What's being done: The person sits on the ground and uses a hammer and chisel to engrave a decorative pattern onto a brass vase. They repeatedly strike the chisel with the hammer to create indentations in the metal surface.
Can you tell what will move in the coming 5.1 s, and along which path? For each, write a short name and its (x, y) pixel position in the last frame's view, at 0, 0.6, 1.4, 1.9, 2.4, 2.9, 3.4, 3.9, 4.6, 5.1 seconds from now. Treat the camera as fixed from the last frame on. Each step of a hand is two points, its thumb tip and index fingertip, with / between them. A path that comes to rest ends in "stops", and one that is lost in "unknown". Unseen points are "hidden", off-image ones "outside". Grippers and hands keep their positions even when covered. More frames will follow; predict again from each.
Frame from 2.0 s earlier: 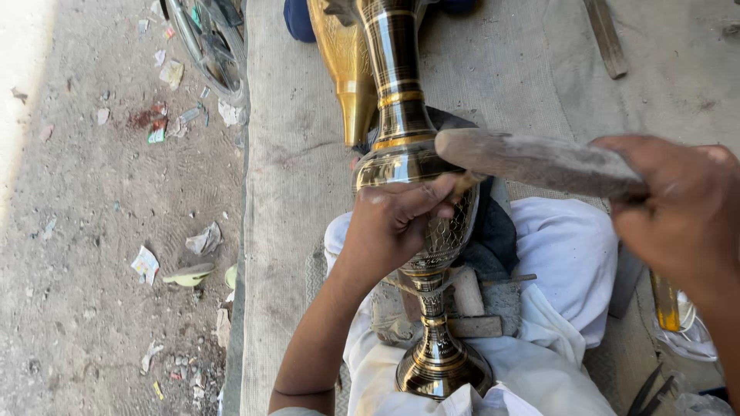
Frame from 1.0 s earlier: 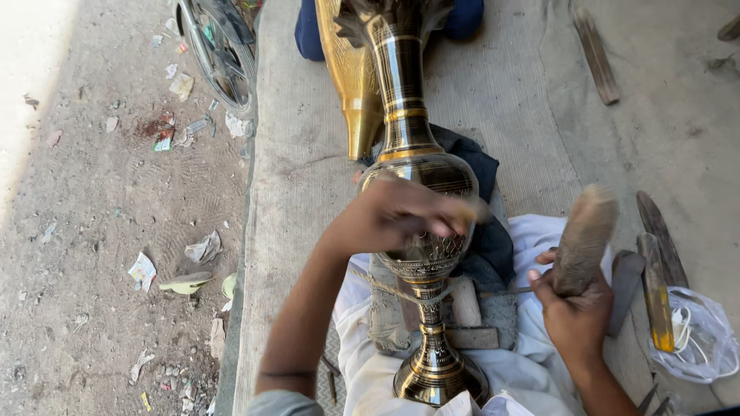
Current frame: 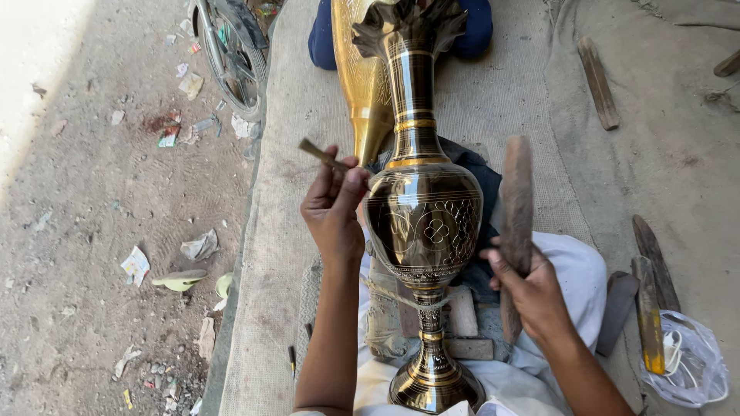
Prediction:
wooden hammer stick: (516, 231) (506, 88) (555, 154) (594, 178) (504, 112) (473, 65) (481, 123) (646, 121) (572, 108) (481, 95)
small engraving chisel: (330, 159) (407, 157) (468, 165) (421, 148) (420, 158) (402, 177) (406, 191) (473, 188) (426, 167) (392, 193)
left hand: (355, 176)/(336, 149) (425, 181)/(402, 144) (448, 189)/(474, 151) (431, 179)/(428, 136) (427, 183)/(422, 149) (415, 195)/(399, 166) (416, 199)/(396, 169) (438, 209)/(472, 180) (428, 195)/(424, 159) (414, 205)/(391, 176)
right hand: (495, 257)/(495, 247) (539, 134)/(533, 103) (578, 186)/(587, 159) (559, 229)/(573, 218) (563, 133)/(555, 102) (555, 98)/(517, 58) (577, 111)/(528, 81) (591, 196)/(603, 170) (564, 187)/(570, 149) (553, 121)/(505, 91)

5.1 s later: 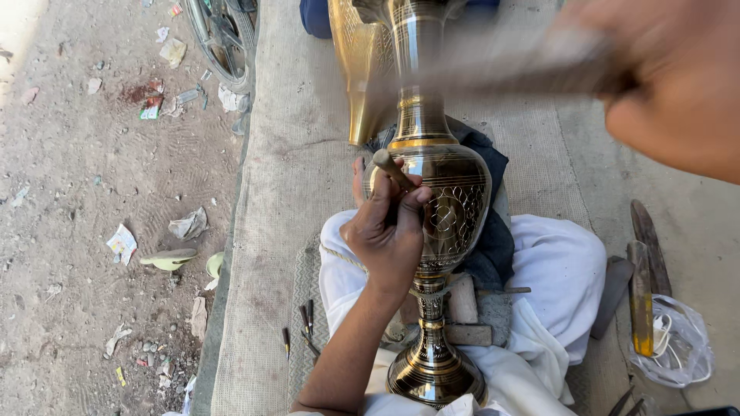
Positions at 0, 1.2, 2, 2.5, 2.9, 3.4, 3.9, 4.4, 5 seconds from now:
wooden hammer stick: (503, 64) (675, 257) (579, 69) (480, 111) (500, 117) (659, 112) (688, 285) (567, 212) (490, 138)
small engraving chisel: (397, 173) (498, 206) (445, 160) (394, 188) (408, 182) (468, 188) (502, 232) (421, 182) (408, 192)
left hand: (419, 186)/(396, 155) (447, 214)/(489, 199) (423, 189)/(443, 161) (416, 198)/(395, 169) (423, 198)/(412, 171) (438, 207)/(461, 174) (457, 235)/(496, 224) (439, 211)/(447, 182) (422, 206)/(412, 182)
right hand: (582, 94)/(532, 60) (583, 237)/(612, 233) (597, 131)/(566, 95) (597, 102)/(534, 77) (617, 111)/(542, 83) (607, 190)/(621, 152) (584, 261)/(601, 256) (582, 243)/(585, 224) (587, 123)/(546, 93)

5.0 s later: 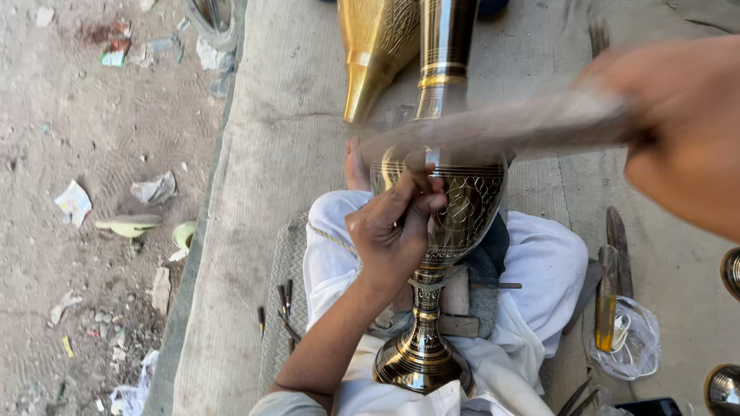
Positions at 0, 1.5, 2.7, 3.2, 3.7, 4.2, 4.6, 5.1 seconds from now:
wooden hammer stick: (515, 129) (637, 61) (523, 145) (675, 254) (566, 287) (567, 272) (554, 204) (544, 125)
small engraving chisel: (419, 177) (395, 158) (423, 194) (511, 222) (508, 253) (519, 254) (430, 175) (429, 172)
left hand: (430, 193)/(425, 167) (427, 185)/(407, 144) (433, 201)/(430, 174) (444, 223)/(498, 218) (468, 246)/(491, 248) (464, 226)/(502, 233) (427, 194)/(430, 157) (416, 195)/(425, 159)
right hand: (617, 124)/(582, 88) (635, 133)/(631, 113) (623, 142)/(580, 112) (597, 244)/(611, 237) (557, 277)/(590, 278) (542, 273)/(564, 263) (575, 246)/(586, 223) (567, 173)/(577, 150)

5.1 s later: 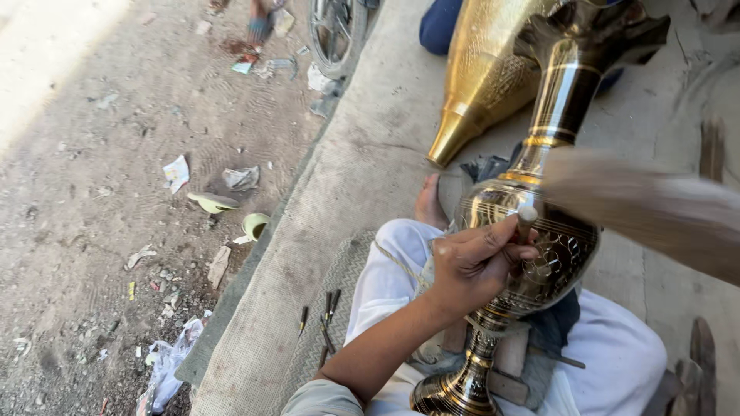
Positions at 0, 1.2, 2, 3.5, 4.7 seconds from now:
wooden hammer stick: (653, 210) (662, 355) (619, 238) (642, 336) (589, 255)
small engraving chisel: (524, 225) (582, 305) (503, 247) (586, 294) (512, 264)
left hand: (503, 244)/(525, 212) (531, 293)/(588, 304) (509, 260)/(510, 227) (530, 279)/(599, 284) (509, 262)/(524, 242)
right hand: (671, 264)/(688, 243) (591, 348)/(613, 346) (676, 282)/(680, 246) (593, 349)/(623, 342) (652, 290)/(660, 269)

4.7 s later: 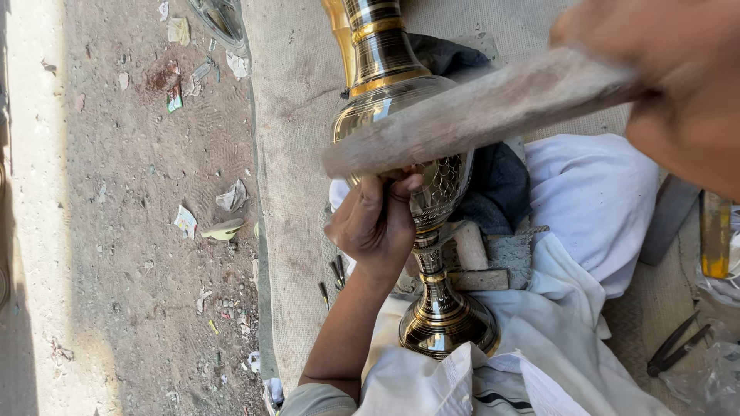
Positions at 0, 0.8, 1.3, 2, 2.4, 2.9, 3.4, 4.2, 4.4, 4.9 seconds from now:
wooden hammer stick: (497, 107) (565, 187) (591, 156) (664, 101) (489, 76) (557, 113) (648, 165) (590, 128) (541, 100) (471, 74)
small engraving chisel: (393, 173) (484, 183) (485, 165) (413, 159) (382, 172) (423, 155) (475, 153) (479, 128) (454, 121) (407, 142)
left hand: (402, 169)/(378, 149) (423, 186)/(474, 167) (414, 171)/(480, 155) (410, 170)/(412, 144) (412, 172)/(382, 156) (408, 171)/(424, 144) (429, 179)/(465, 147) (421, 158)/(470, 123) (416, 160)/(443, 123) (399, 166)/(408, 127)
right hand: (578, 107)/(573, 80) (578, 204)/(592, 200) (578, 178)/(600, 162) (632, 132)/(638, 132) (642, 135)/(645, 136) (637, 144)/(637, 150) (603, 193)/(611, 194) (590, 175)/(607, 143) (612, 150)/(625, 177) (616, 129)/(629, 156)

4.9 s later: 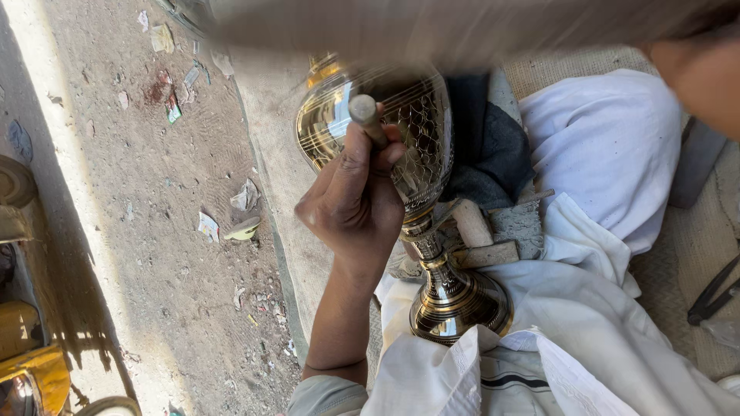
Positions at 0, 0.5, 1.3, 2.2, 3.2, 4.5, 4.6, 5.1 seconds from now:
wooden hammer stick: (451, 25) (419, 17) (699, 44) (559, 118) outside (479, 110) (502, 90) (654, 54)
small engraving chisel: (371, 124) (348, 139) (415, 105) (480, 116) (356, 101) (458, 102) (460, 99) (454, 74)
left hand: (372, 149)/(364, 108) (379, 143)/(338, 128) (399, 139)/(404, 95) (436, 128)/(472, 114) (365, 132)/(348, 88) (418, 129)/(456, 104) (416, 125)/(468, 82) (399, 120)/(446, 61)
right hand: (626, 56)/(645, 84) (639, 57)/(654, 70) (621, 84)/(622, 65) (550, 137)/(570, 123) outside (529, 153)/(528, 100) (524, 139)/(543, 96) (562, 104)/(589, 93)

